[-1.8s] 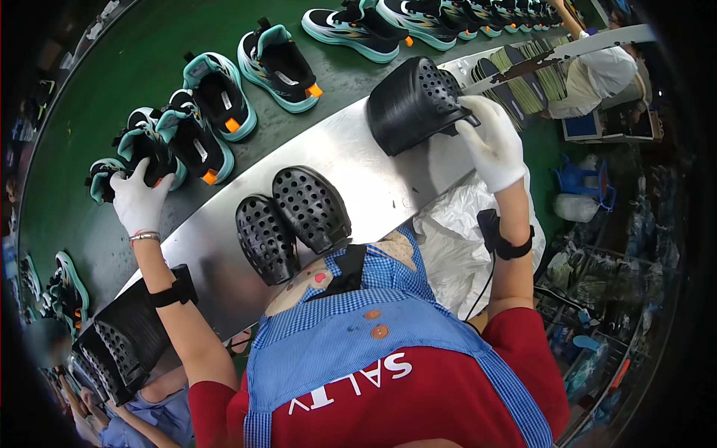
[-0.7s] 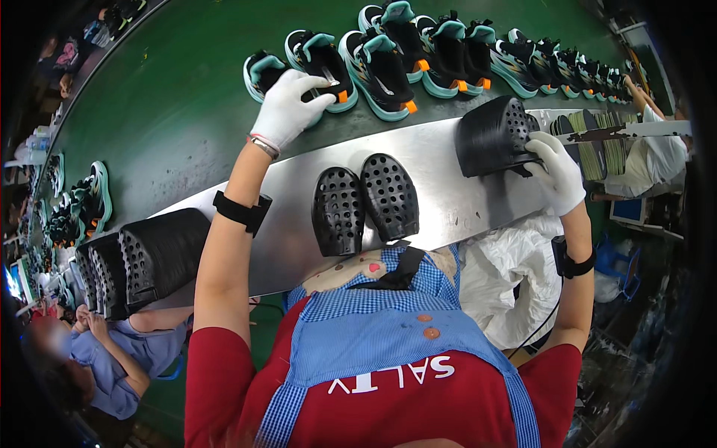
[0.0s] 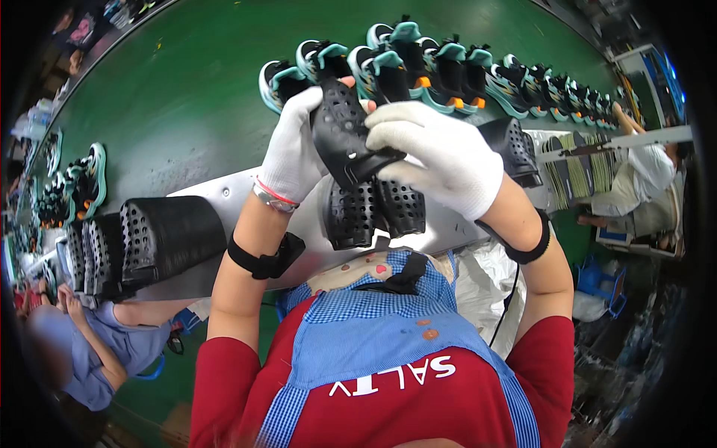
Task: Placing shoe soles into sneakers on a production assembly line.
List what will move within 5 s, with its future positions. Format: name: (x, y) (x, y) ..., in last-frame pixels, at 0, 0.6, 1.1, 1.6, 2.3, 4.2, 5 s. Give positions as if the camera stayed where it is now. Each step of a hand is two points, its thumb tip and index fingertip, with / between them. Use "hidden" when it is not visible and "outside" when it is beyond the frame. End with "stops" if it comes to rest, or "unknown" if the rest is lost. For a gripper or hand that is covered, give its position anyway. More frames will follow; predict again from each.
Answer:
black perforated shoe insert: (343, 132) (306, 126) (285, 90) hidden hidden hidden hidden
black perforated shoe insert: hidden hidden hidden hidden hidden (528, 160) (536, 121)
black and teal sneaker: (285, 86) (285, 86) (280, 92) (293, 87) (282, 93) (211, 114) (211, 114)
black and teal sneaker: (325, 65) (325, 65) (325, 65) (325, 65) (325, 65) (277, 93) (320, 61)
left hand: (316, 89)/(352, 82) (282, 110)/(290, 115) (323, 135)/(309, 124) (335, 132)/(328, 128) (327, 129)/(318, 128) (291, 125)/(282, 111) (354, 91)/(343, 66)
right hand: (390, 171)/(380, 140) (311, 137)/(341, 130) (285, 98)/(306, 95) (296, 101)/(308, 85) (283, 92)/(297, 85) (540, 195)/(542, 175) (548, 173)/(558, 149)

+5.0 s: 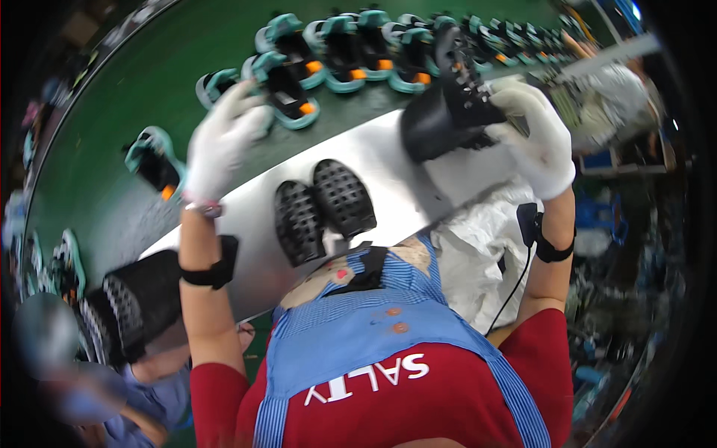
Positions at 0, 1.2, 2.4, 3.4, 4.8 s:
black perforated shoe insert: (463, 76) (228, 101) hidden hidden hidden
black perforated shoe insert: hidden hidden hidden (463, 110) (340, 116)
black and teal sneaker: (224, 92) (192, 115) (201, 122) (190, 149) (147, 167)
left hand: (261, 110)/(251, 86) (247, 136)/(235, 122) (251, 149)/(245, 152) (210, 169)/(202, 172) (249, 121)/(252, 95)
right hand: (493, 130)/(496, 100) (229, 94)/(256, 97) (216, 134)/(231, 122) (459, 75)/(452, 73) (391, 150)/(367, 118)

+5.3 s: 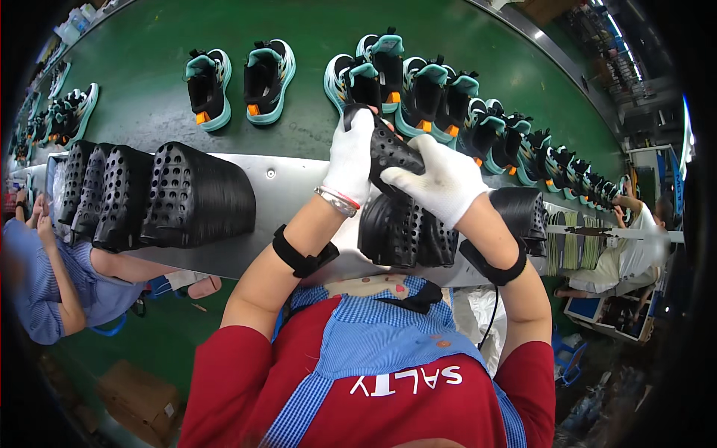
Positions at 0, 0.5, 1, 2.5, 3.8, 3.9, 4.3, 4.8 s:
black perforated shoe insert: (383, 148) (382, 109) hidden hidden hidden hidden hidden hidden
black perforated shoe insert: hidden hidden hidden hidden (549, 239) (568, 242) (469, 177) (388, 125)
black and teal sneaker: (353, 87) (348, 85) (346, 86) (205, 86) stops
black and teal sneaker: (383, 65) (383, 65) (383, 65) (338, 64) (259, 75) stops
black and teal sneaker: (422, 95) (422, 95) (422, 95) (376, 91) (369, 103) (374, 105) (370, 92) (370, 92)
left hand: (366, 107)/(378, 110) (361, 116)/(357, 114) (373, 133)/(362, 127) (353, 95)/(343, 79) (390, 137)/(388, 110) (403, 124)/(402, 96) (471, 163)/(471, 149) (391, 120)/(397, 113)
right hand: (387, 176)/(418, 157) (388, 119)/(412, 127) (351, 93)/(363, 94) (397, 130)/(403, 127) (542, 263)/(551, 254) (555, 266)/(568, 258) (491, 230)/(500, 208) (403, 157)/(422, 156)

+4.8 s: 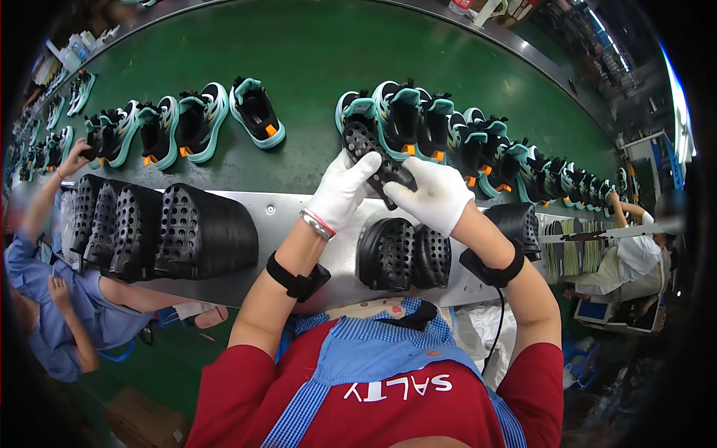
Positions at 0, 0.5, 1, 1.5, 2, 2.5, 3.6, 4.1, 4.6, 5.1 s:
black perforated shoe insert: (373, 157) (370, 135) hidden hidden hidden hidden hidden hidden hidden hidden
black perforated shoe insert: hidden hidden hidden hidden hidden (539, 231) (542, 209) (377, 177) (367, 132) hidden
black and teal sneaker: (356, 114) (352, 120) (346, 120) (341, 121) (337, 120) (238, 114) stops
black and teal sneaker: (398, 118) (398, 118) (398, 118) (398, 118) (398, 118) (398, 118) (398, 118) (398, 118) (353, 112) (343, 111)
left hand: (375, 153)/(381, 144) (365, 168)/(361, 155) (370, 169)/(356, 165) (362, 168)/(353, 167) (349, 158)/(339, 152) (321, 129)/(312, 106) (415, 138)/(405, 118) (343, 128)/(352, 131) (353, 141)/(348, 140) (368, 157)/(355, 149)
right hand: (389, 187)/(408, 184) (383, 134)/(395, 150) (347, 141)/(363, 141) (353, 142)/(359, 140) (364, 144)/(377, 145) (543, 221)/(545, 220) (545, 248)/(550, 230) (397, 199)/(401, 174) (376, 143)/(395, 150) (350, 124)/(359, 124)

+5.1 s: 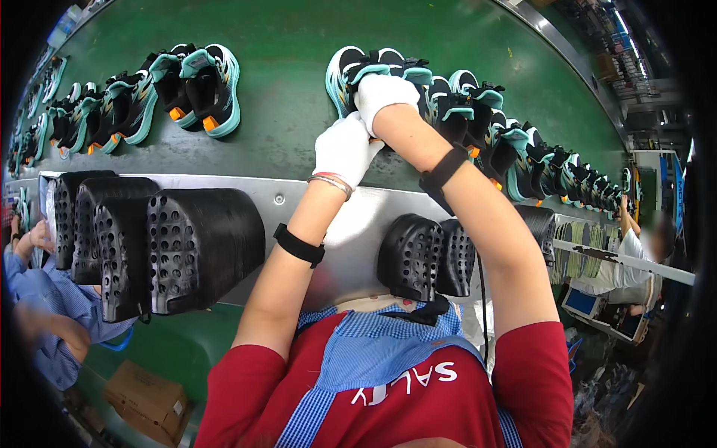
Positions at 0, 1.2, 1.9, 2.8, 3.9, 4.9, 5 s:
black perforated shoe insert: hidden hidden hidden (542, 239) (425, 172) hidden hidden
black and teal sneaker: (354, 83) (353, 92) (282, 99) stops
black and teal sneaker: (406, 72) (394, 97) (384, 92) (377, 108) (383, 115) (354, 91) (352, 91)
black and teal sneaker: (448, 112) (448, 112) (434, 110) (403, 80) stops
left hand: (380, 139)/(365, 128) (359, 132)/(343, 127) (385, 130)/(378, 112) (385, 143)/(371, 132) (436, 170)/(437, 152) (375, 150)/(363, 143) (374, 151)/(361, 147)
right hand: (362, 100)/(372, 100) (390, 113)/(404, 112) (443, 147)/(452, 139) (539, 265)/(548, 253) (448, 218)/(458, 185) (354, 111)/(373, 112) (352, 113)/(368, 113)

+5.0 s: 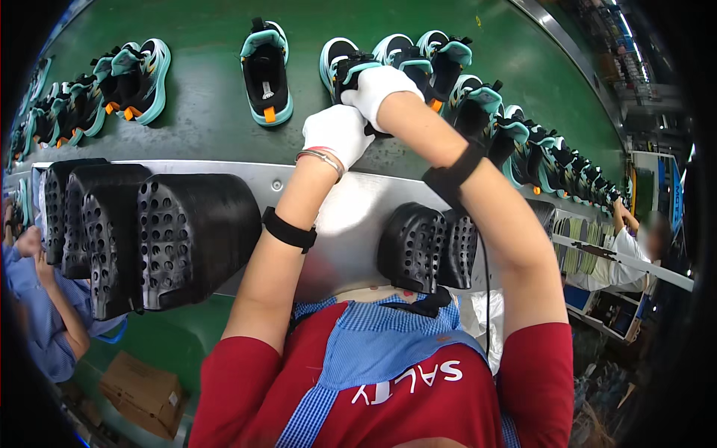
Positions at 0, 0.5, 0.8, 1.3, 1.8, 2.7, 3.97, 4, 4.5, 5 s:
black perforated shoe insert: hidden hidden hidden hidden hidden (481, 220) (524, 203) (523, 199) (472, 196) (457, 195)
stack of black shoe inserts: (540, 218) (540, 218) (540, 218) (514, 217) (499, 222) (508, 232) (527, 241) stops
black and teal sneaker: (347, 74) (337, 73) (316, 83) (267, 77) stops
left hand: (369, 137)/(356, 133) (361, 134)/(344, 131) (334, 126)/(323, 109) (517, 192)/(501, 189) (492, 200)/(484, 203) (481, 206)/(474, 207) (507, 178)/(508, 177) (504, 180)/(507, 177) (468, 191)/(489, 141) (446, 192)/(453, 138)
right hand: (347, 97)/(364, 97) (348, 97)/(348, 89) (394, 128)/(397, 120) (528, 228)/(542, 219) (510, 240)/(524, 228) (486, 230)/(494, 221) (524, 246)/(531, 204) (516, 243)/(531, 201) (473, 226)/(503, 188) (468, 224)/(487, 187)

